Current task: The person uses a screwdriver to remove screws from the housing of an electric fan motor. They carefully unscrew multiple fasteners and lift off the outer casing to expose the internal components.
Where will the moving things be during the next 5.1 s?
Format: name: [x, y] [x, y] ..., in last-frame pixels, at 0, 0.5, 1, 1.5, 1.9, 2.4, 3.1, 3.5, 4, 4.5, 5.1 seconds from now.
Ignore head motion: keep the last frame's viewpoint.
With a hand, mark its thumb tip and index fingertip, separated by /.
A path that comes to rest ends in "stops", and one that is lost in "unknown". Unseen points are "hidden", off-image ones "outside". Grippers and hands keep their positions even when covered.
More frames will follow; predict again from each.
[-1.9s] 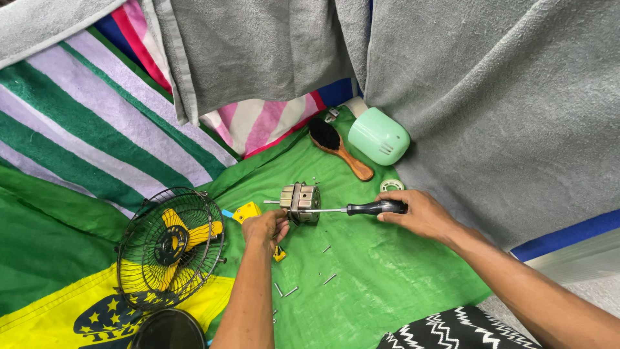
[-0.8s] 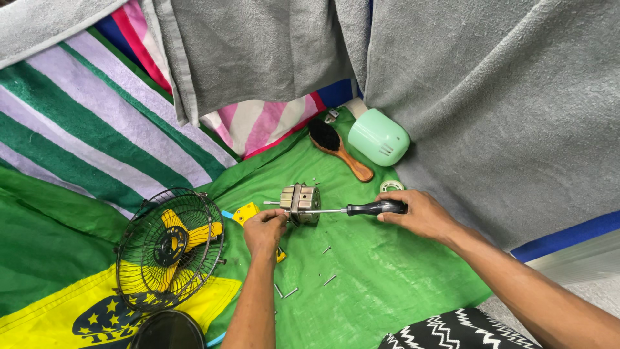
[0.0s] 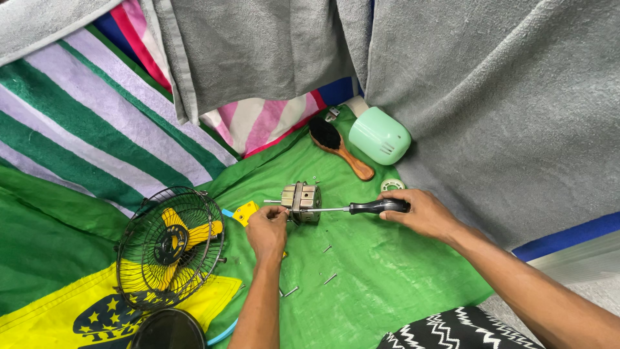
right hand: [383, 218]/[381, 200] [381, 216]/[378, 214] [377, 224]/[383, 226] [380, 222]/[384, 226] [380, 222]/[385, 224] stops

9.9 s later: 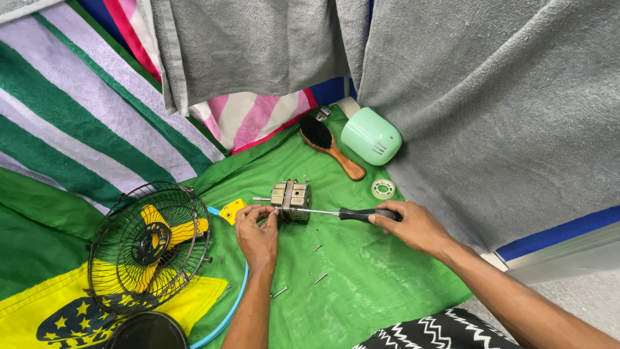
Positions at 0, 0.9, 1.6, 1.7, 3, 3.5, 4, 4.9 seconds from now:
right hand: [372, 220]/[376, 220] [371, 220]/[377, 219] [374, 219]/[378, 225] [373, 219]/[376, 225] [371, 223]/[370, 219] [370, 213]/[377, 228] [374, 206]/[380, 236] [380, 199]/[384, 224]

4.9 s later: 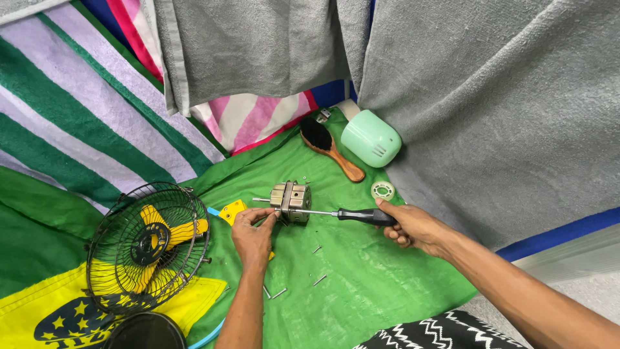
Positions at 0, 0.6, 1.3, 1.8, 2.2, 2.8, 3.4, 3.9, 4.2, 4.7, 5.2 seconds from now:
right hand: [379, 201]/[384, 226] [366, 237]/[373, 239] [364, 241]/[369, 231] [366, 226]/[369, 229] [364, 217]/[365, 221] [371, 218]/[364, 196] [367, 212]/[363, 238] [361, 228]/[364, 221] [363, 238]/[369, 216] stops

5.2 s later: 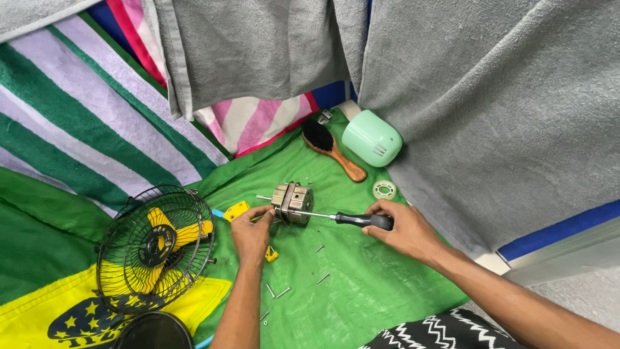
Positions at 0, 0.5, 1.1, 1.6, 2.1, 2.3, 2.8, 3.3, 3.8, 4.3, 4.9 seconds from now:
black-handled screwdriver: [347, 219] [344, 220] [342, 224] [344, 221] [344, 220] [344, 221] [344, 221] [350, 223] [359, 226] [359, 223] [307, 226]
metal fan motor: [293, 203] [290, 204] [290, 202] [291, 203] [292, 202] [292, 203] [292, 203] [295, 201] [292, 200] [279, 200] [207, 224]
left hand: [271, 211]/[270, 206] [270, 209]/[264, 212] [268, 206]/[260, 211] [263, 213]/[262, 212] [267, 215]/[266, 208] [262, 219]/[259, 213] [273, 222]/[267, 214] [280, 214]/[277, 206] [298, 223]/[286, 207] [278, 233]/[266, 219] [206, 230]/[200, 230]
right hand: [366, 233]/[370, 218] [366, 238]/[368, 216] [365, 244]/[359, 219] [365, 239]/[364, 223] [364, 239]/[365, 225] [364, 239]/[364, 224] [361, 240]/[365, 229] [366, 244]/[369, 236] [377, 247]/[378, 239] [379, 243]/[377, 231] [327, 243]/[327, 233]

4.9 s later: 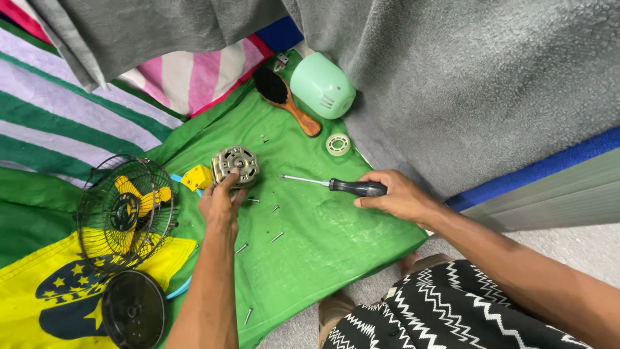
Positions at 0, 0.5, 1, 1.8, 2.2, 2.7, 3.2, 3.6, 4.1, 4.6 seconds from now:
black-handled screwdriver: [339, 185] [333, 185] [329, 194] [357, 187] [342, 170] [322, 140] [307, 214] [302, 222] [308, 221] [297, 235]
metal fan motor: [235, 168] [242, 182] [253, 197] [251, 225] [250, 219] [245, 220] [249, 218] [253, 218] [257, 218] [244, 214]
left hand: [235, 173]/[228, 173] [235, 196]/[248, 191] [260, 217]/[242, 200] [256, 243]/[251, 225] [250, 235]/[254, 222] [245, 237]/[255, 224] [249, 232]/[257, 223] [255, 233]/[258, 224] [259, 235]/[257, 225] [246, 234]/[250, 219]
right hand: [357, 206]/[358, 196] [345, 205]/[348, 205] [332, 212]/[328, 209] [344, 199]/[347, 201] [329, 183]/[332, 185] [314, 154]/[314, 154] [300, 232]/[304, 231] [295, 245]/[305, 240] [299, 236]/[305, 237] [291, 254]/[300, 249]

